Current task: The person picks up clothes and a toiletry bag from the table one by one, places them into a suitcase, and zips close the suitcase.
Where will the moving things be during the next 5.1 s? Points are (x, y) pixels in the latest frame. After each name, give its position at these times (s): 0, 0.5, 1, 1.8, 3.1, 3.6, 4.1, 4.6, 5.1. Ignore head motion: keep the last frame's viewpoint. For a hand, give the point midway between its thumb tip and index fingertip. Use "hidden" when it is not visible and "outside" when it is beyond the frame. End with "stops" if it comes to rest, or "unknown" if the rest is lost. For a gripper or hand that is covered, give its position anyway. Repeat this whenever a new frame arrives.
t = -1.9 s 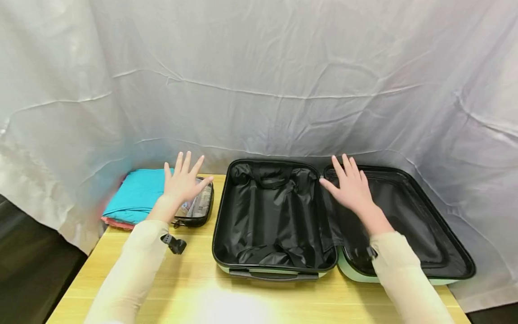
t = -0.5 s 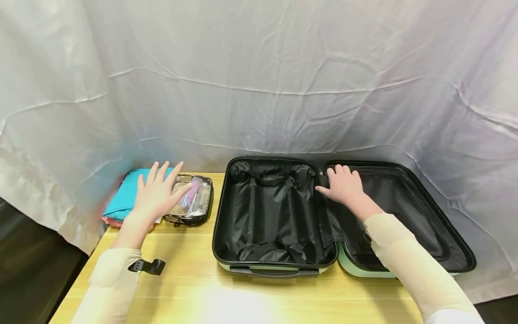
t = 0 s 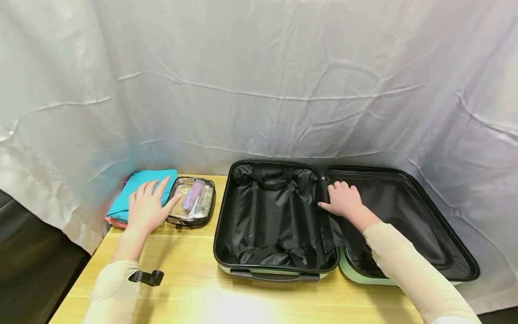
folded turquoise garment: (143, 190) (143, 190) (143, 190) (143, 190) (146, 191) (149, 191) (150, 189) (153, 185) (153, 178)
left hand: (176, 185) (154, 187) (141, 189) (141, 192) (141, 192) (146, 190) (149, 185) (149, 178) (147, 172)

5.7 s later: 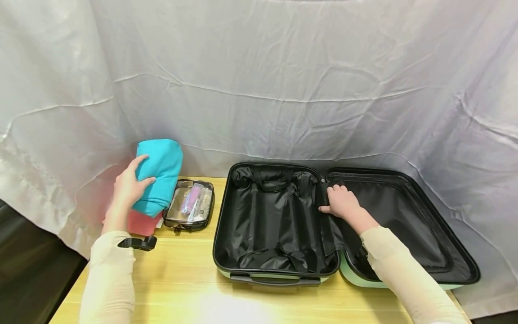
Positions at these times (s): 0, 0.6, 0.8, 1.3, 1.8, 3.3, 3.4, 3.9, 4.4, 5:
folded turquoise garment: (156, 176) (171, 170) (178, 169) (195, 168) (212, 170) (250, 198) (250, 200) (253, 204) (253, 210) (251, 212)
left hand: (151, 165) (166, 160) (173, 159) (189, 159) (206, 161) (249, 184) (249, 186) (252, 189) (251, 198) (263, 214)

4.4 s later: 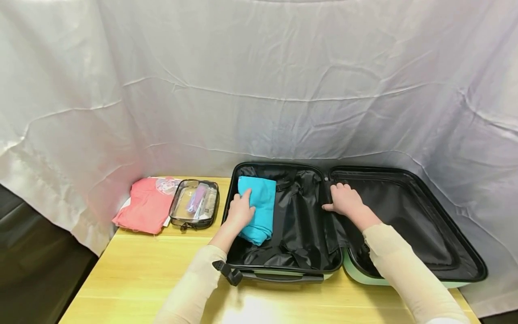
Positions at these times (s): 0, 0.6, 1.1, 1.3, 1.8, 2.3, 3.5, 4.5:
left hand: (254, 197) (267, 212) unknown

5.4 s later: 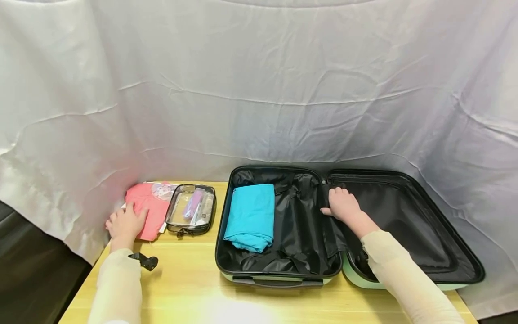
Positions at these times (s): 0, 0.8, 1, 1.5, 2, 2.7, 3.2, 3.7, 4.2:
folded pink shirt with floral patch: (145, 210) (145, 209) (145, 209) (147, 209) (148, 206) (152, 193) (164, 186) (180, 183) (193, 178)
left hand: (142, 204) (148, 204) (149, 204) (148, 201) (148, 193) (150, 181) (161, 175) (178, 172) (190, 167)

